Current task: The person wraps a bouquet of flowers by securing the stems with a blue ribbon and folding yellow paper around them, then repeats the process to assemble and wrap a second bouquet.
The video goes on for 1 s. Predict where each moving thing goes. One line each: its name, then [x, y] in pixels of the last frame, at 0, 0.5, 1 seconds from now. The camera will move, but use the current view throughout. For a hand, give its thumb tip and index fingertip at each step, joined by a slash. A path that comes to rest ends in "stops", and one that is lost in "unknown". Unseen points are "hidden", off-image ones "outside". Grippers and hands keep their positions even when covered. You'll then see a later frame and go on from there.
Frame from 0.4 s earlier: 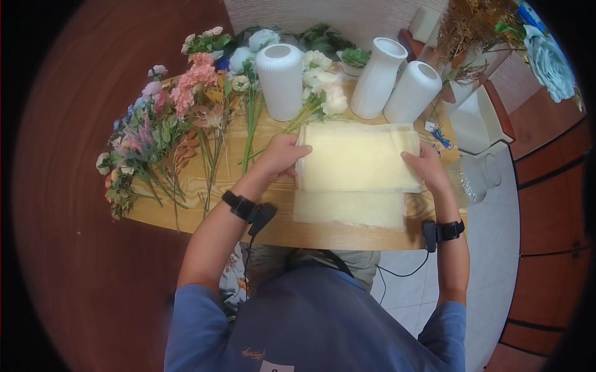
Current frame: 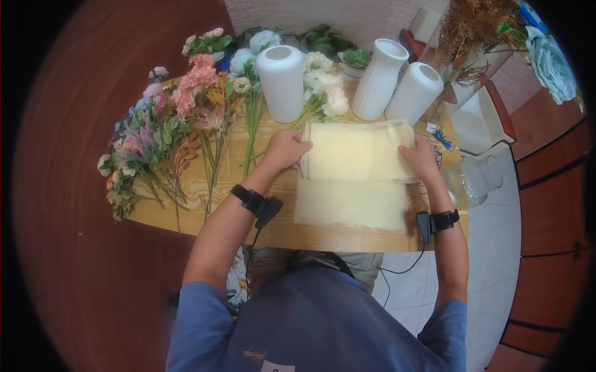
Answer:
left hand: [310, 146]/[302, 151] [309, 149]/[295, 141] [150, 248]/[158, 267]
right hand: [401, 148]/[406, 138] [406, 142]/[414, 130] [355, 181]/[370, 185]

